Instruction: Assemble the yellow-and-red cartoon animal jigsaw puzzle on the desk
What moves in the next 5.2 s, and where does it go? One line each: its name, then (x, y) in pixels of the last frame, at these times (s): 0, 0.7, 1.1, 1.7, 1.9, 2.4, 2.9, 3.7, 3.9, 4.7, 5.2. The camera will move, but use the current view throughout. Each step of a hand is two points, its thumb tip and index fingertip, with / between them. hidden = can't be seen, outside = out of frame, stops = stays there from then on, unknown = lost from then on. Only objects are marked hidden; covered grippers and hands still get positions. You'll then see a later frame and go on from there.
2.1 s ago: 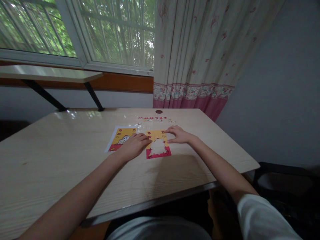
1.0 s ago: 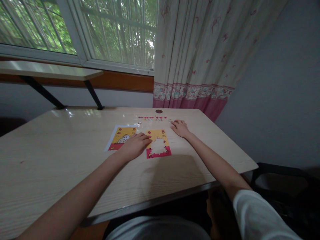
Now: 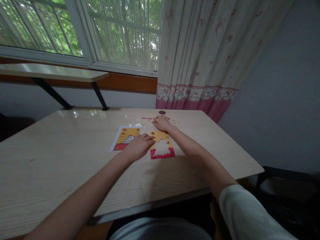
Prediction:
white jigsaw piece: hidden (164, 125) (163, 127) (164, 140) (161, 141) (161, 138) (165, 134) (165, 124) stops
white jigsaw piece with black and red markings: hidden hidden hidden hidden hidden hidden hidden hidden (166, 121) (166, 136) (162, 144)
left hand: (150, 144)/(155, 143) (150, 144)/(156, 143) (150, 144)/(155, 143) (153, 140)/(156, 140) (157, 140)/(158, 141) (156, 137)/(156, 141) (152, 137)/(153, 139) (149, 139)/(149, 141) (149, 140)/(150, 141) (156, 142)/(158, 144) (157, 145)/(160, 147)
right hand: (154, 123)/(153, 123) (164, 128)/(163, 126) (165, 129)/(164, 127) (165, 141)/(165, 138) (162, 141)/(162, 138) (163, 139)/(163, 138) (167, 134)/(167, 134) (168, 124)/(168, 124) (165, 121)/(165, 121) (167, 134)/(165, 133) (161, 141)/(161, 136)

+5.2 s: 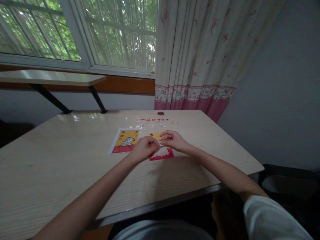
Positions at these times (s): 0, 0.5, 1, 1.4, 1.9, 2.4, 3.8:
white jigsaw piece with black and red markings: (161, 145) (159, 139) (163, 134) (164, 133) (160, 142) (160, 142) hidden
left hand: (156, 147)/(159, 148) (155, 140)/(157, 143) (154, 138)/(156, 139) (150, 141)/(153, 141) (150, 143)/(154, 142) (152, 143)/(159, 142) (155, 146)/(162, 145)
right hand: (160, 143)/(160, 137) (161, 141)/(161, 136) (166, 136)/(164, 133) (166, 136)/(165, 132) (160, 142)/(161, 141) (161, 143)/(161, 141) (170, 146)/(166, 137)

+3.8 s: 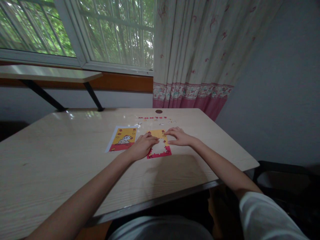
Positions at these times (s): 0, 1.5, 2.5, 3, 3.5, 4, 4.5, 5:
yellow and white jigsaw piece: hidden hidden (172, 126) (175, 134) (158, 140) (158, 136) (162, 139) (162, 139)
left hand: (153, 144)/(160, 143) (148, 143)/(156, 142) (149, 144)/(157, 141) (149, 141)/(157, 140) (156, 139)/(156, 140) (154, 136)/(155, 138) (147, 139)/(153, 139) (153, 142)/(160, 140)
right hand: (168, 144)/(164, 135) (168, 144)/(164, 135) (173, 127)/(172, 126) (176, 134)/(175, 133) (159, 138)/(159, 138) (162, 137)/(162, 136) (164, 137)/(165, 137) (164, 140)/(165, 139)

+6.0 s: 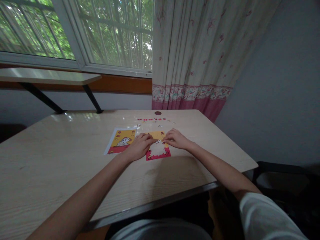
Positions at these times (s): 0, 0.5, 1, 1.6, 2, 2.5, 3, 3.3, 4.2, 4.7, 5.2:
left hand: (150, 143)/(157, 141) (148, 148)/(149, 140) (149, 148)/(150, 140) (154, 141)/(156, 137) (153, 141)/(156, 137) (150, 141)/(155, 136) (145, 143)/(151, 139) (147, 144)/(150, 139) (148, 146)/(149, 138) (144, 128)/(144, 128) (143, 126)/(144, 126)
right hand: (164, 141)/(163, 141) (165, 147)/(162, 139) (165, 147)/(163, 139) (160, 142)/(156, 135) (159, 143)/(155, 135) (158, 142)/(155, 135) (166, 145)/(162, 135) (167, 146)/(162, 136) (167, 152)/(162, 135) stops

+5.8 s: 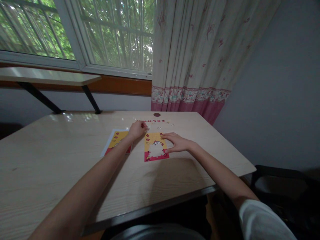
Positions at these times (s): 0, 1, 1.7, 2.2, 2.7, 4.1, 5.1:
white jigsaw piece with small dark marks: (147, 129) (158, 141) (159, 136) (159, 135) (157, 134) (159, 145) (159, 145)
left hand: (146, 128)/(147, 128) (158, 142)/(158, 139) (158, 139)/(157, 135) (156, 139)/(157, 135) (155, 136)/(155, 133) (154, 148)/(160, 148) (153, 147)/(161, 147)
right hand: (166, 154)/(161, 138) (160, 140)/(160, 142) (161, 139)/(162, 136) (162, 139)/(162, 135) (168, 133)/(168, 130) (164, 146)/(162, 145) (163, 147)/(162, 146)

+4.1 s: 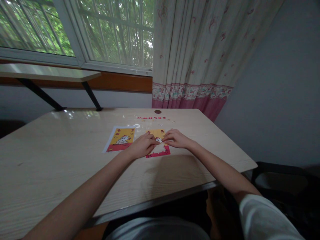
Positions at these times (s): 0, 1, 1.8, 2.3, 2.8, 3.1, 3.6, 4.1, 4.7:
left hand: (155, 145)/(160, 145) (154, 144)/(162, 144) (154, 144)/(162, 144) (146, 140)/(149, 137) (147, 142)/(150, 138) stops
right hand: (165, 143)/(163, 142) (164, 143)/(163, 143) (162, 142)/(163, 142) (164, 137)/(163, 135) (161, 141)/(161, 141) (161, 142)/(162, 141) (161, 141)/(162, 141) (175, 130)/(173, 130) (163, 126)/(162, 126)

